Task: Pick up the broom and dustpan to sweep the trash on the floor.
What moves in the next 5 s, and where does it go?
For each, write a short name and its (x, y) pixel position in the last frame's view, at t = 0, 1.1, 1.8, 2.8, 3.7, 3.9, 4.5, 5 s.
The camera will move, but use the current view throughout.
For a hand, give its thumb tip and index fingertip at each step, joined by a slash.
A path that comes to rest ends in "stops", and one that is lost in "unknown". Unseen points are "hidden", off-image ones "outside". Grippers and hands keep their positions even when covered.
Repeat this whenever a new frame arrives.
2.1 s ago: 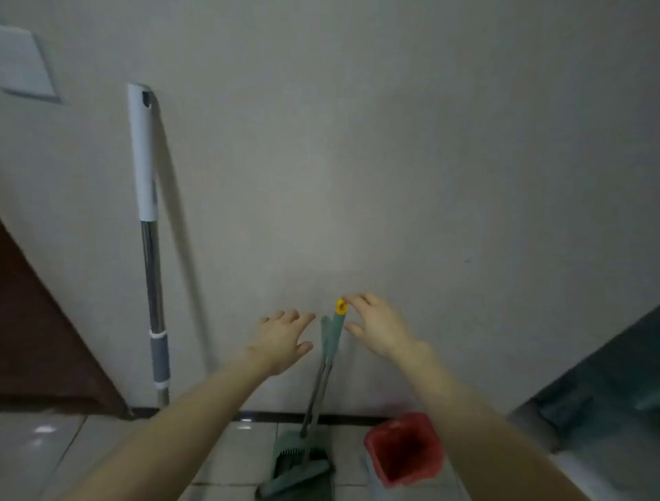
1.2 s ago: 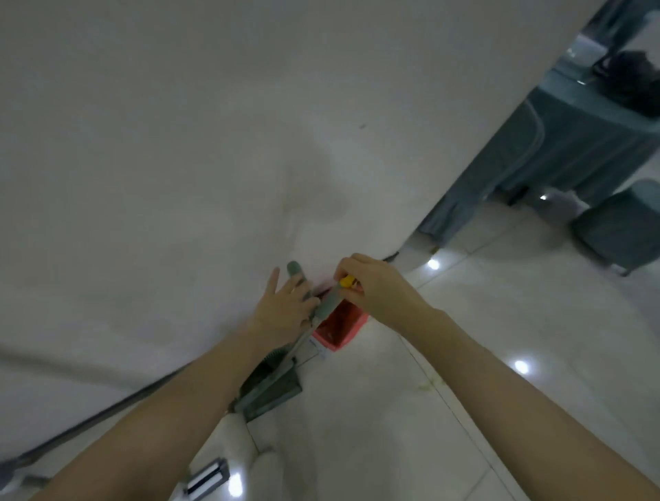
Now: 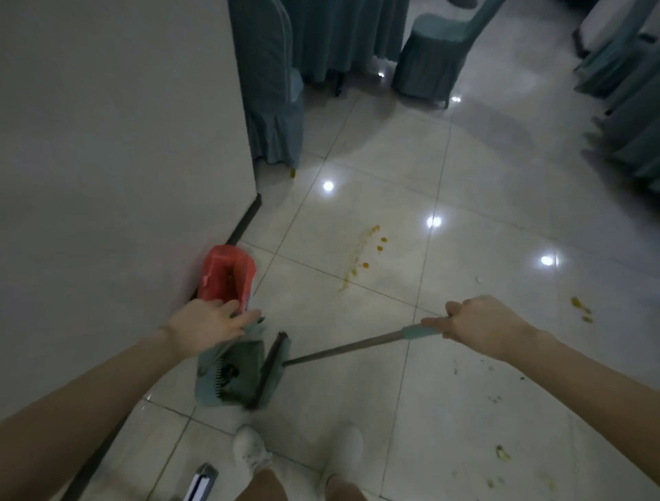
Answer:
green broom: (345, 349) (583, 310) (565, 272) (584, 384) (535, 331) (517, 344) (561, 439) (612, 406)
green long-handled dustpan: (229, 372) (429, 319) (457, 293) (441, 308) (431, 324) (423, 325) (433, 322) (458, 321)
left hand: (242, 329)/(255, 310) (482, 245)/(509, 230) (545, 226)/(528, 223) (509, 250)/(534, 237) (516, 267)/(525, 254) (511, 271)/(521, 258) (500, 269)/(531, 261) (539, 269)/(559, 258)
right hand: (471, 355)/(440, 335) outside (640, 299)/(631, 302) outside (606, 387)/(599, 397) (594, 406)/(592, 412) outside outside

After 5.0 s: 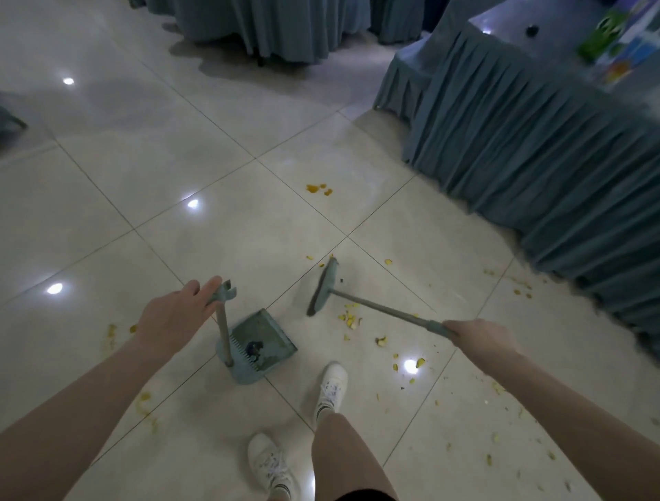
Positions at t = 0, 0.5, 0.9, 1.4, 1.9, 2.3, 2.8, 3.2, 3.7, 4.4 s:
green broom: (371, 305) (345, 236) (396, 281) (440, 327) (439, 235) (451, 257) (481, 387) (469, 360) (428, 368) (552, 481)
green long-handled dustpan: (251, 347) (300, 284) (319, 284) (344, 296) (380, 266) (384, 265) (375, 314) (360, 366) (374, 429) outside
pile of yellow scraps: (361, 326) (361, 326) (361, 326) (361, 326) (361, 326) (361, 326) (361, 326) (361, 326) (361, 326) (508, 455)
left hand: (206, 313)/(207, 284) (256, 252)/(248, 240) (289, 253)/(289, 236) (328, 248)/(326, 234) (350, 226)/(349, 212) (359, 236)/(361, 221) (374, 270)/(367, 259) (323, 309)/(336, 283) (346, 382)/(323, 355) (362, 458)/(353, 418)
right hand: (443, 327)/(449, 339) (391, 263)/(382, 266) (464, 324)/(446, 318) (505, 384)/(504, 386) (473, 274)/(467, 277) (488, 300)/(480, 302) (528, 451)/(526, 458) (526, 410)/(527, 425) (501, 412)/(472, 399) outside

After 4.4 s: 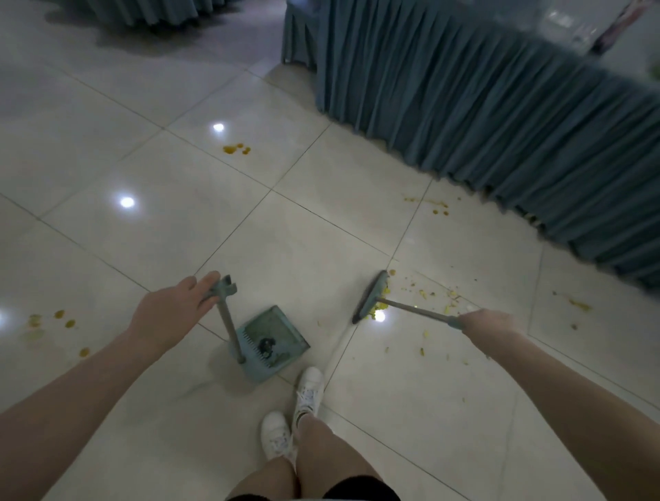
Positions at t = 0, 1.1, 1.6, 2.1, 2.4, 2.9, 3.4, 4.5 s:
green broom: (404, 307) (454, 339) (522, 332) (436, 358) (461, 380) (516, 376) (467, 280) (578, 313)
green long-handled dustpan: (263, 343) (328, 365) (390, 359) (354, 368) (360, 379) (381, 378) (396, 316) (497, 236)
pile of yellow scraps: (379, 304) (430, 306) (461, 311) (437, 306) (437, 306) (437, 306) (437, 306) (470, 328)
left hand: (216, 302)/(212, 280) (293, 332)/(294, 304) (361, 305)/(357, 282) (337, 327)/(329, 306) (345, 332)/(329, 312) (363, 314)/(352, 295) (364, 277)/(367, 256) (494, 195)/(493, 184)
right hand: (466, 321)/(454, 322) (551, 357)/(528, 347) (615, 355)/(586, 340) (532, 384)/(518, 372) (574, 415)/(551, 397) (626, 412)/(597, 392) (538, 314)/(532, 312) (654, 366)/(650, 371)

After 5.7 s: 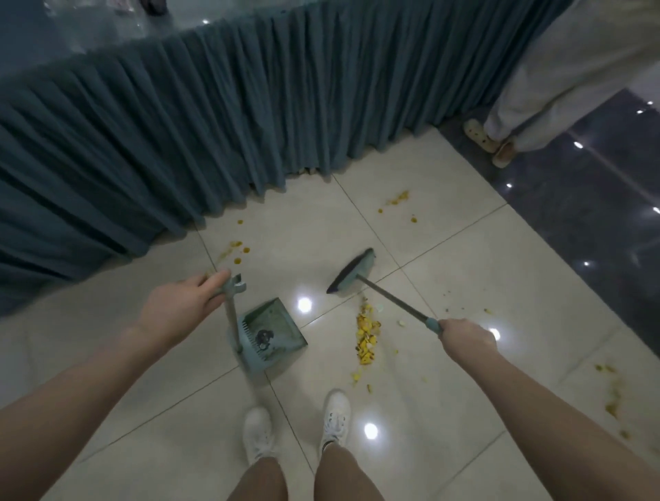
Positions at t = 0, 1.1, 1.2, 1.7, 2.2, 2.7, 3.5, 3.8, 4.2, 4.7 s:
green broom: (384, 293) (441, 289) (453, 270) (477, 254) (468, 328) (469, 278) (602, 187) (605, 213) (555, 263) (516, 285)
green long-handled dustpan: (262, 336) (303, 269) (330, 259) (407, 226) (411, 214) (418, 169) (569, 134) (576, 147) (552, 167) (527, 185)
left hand: (230, 295)/(224, 275) (286, 212)/(296, 190) (312, 199)/(320, 181) (393, 178)/(400, 166) (429, 165)/(441, 156) (459, 115)/(473, 109) (573, 101)/(572, 99) (575, 118)/(592, 112) (569, 145)/(594, 141) (569, 165)/(585, 166)
right hand: (449, 331)/(444, 332) (474, 347)/(470, 357) (479, 325)/(472, 331) (495, 314)/(487, 310) (473, 402)/(469, 406) (479, 328)/(468, 348) (609, 224)/(598, 224) (607, 257)/(598, 254) (534, 296)/(531, 297) (503, 312)/(483, 322)

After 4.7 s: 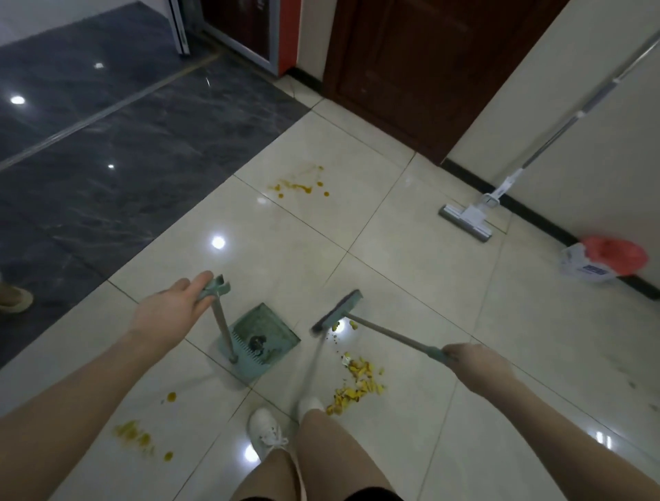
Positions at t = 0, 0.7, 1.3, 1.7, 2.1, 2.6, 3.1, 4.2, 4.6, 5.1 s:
green broom: (376, 327) (374, 288) (463, 351) (537, 411) (591, 405) (522, 432) (539, 391) (618, 336) (615, 353) (630, 393)
green long-handled dustpan: (253, 341) (313, 367) (443, 456) outside outside outside (635, 488) outside outside outside
pile of yellow scraps: (356, 383) (356, 383) (356, 383) (403, 404) (413, 402) (413, 402) (465, 399) (625, 409) (625, 409) outside
left hand: (210, 297)/(206, 277) (270, 359)/(259, 338) (395, 489)/(371, 476) outside outside outside outside outside outside outside
right hand: (438, 350)/(448, 363) (430, 310)/(420, 311) (513, 369)/(506, 372) (591, 416)/(582, 415) (633, 373)/(628, 374) (544, 390)/(529, 395) (568, 345)/(550, 356) (651, 311)/(637, 309) (642, 342)/(647, 344) (654, 358)/outside

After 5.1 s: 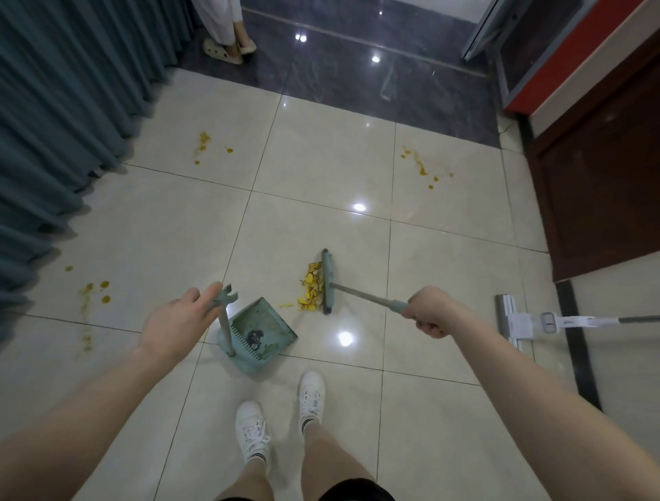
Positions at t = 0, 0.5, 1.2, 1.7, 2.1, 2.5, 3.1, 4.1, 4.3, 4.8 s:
green broom: (355, 292) (362, 270) (337, 281) (327, 300) (355, 302) (375, 288) (345, 313) (316, 333) (316, 346) (299, 378)
green long-handled dustpan: (251, 335) (254, 322) (251, 335) (252, 337) (254, 337) (258, 336) (253, 337) (213, 371) (206, 376) (204, 387)
pile of yellow scraps: (312, 287) (305, 282) (305, 282) (302, 303) (316, 308) (311, 303) (311, 303) (231, 360) (226, 364) (222, 377)
left hand: (216, 310)/(213, 290) (218, 313)/(211, 297) (213, 316)/(207, 300) (213, 318)/(209, 300) (219, 312)/(214, 296) (226, 320)/(221, 304) (218, 330)/(214, 313) (178, 368)/(176, 350) (158, 381)/(169, 361) (164, 379)/(158, 362)
right hand: (410, 315)/(414, 319) (394, 297)/(391, 297) (417, 308)/(396, 299) (392, 331)/(386, 331) (445, 308)/(422, 302) (432, 314)/(438, 327) (378, 350)/(382, 360) (370, 363)/(371, 369) (364, 400)/(362, 400) (382, 402)/(376, 396)

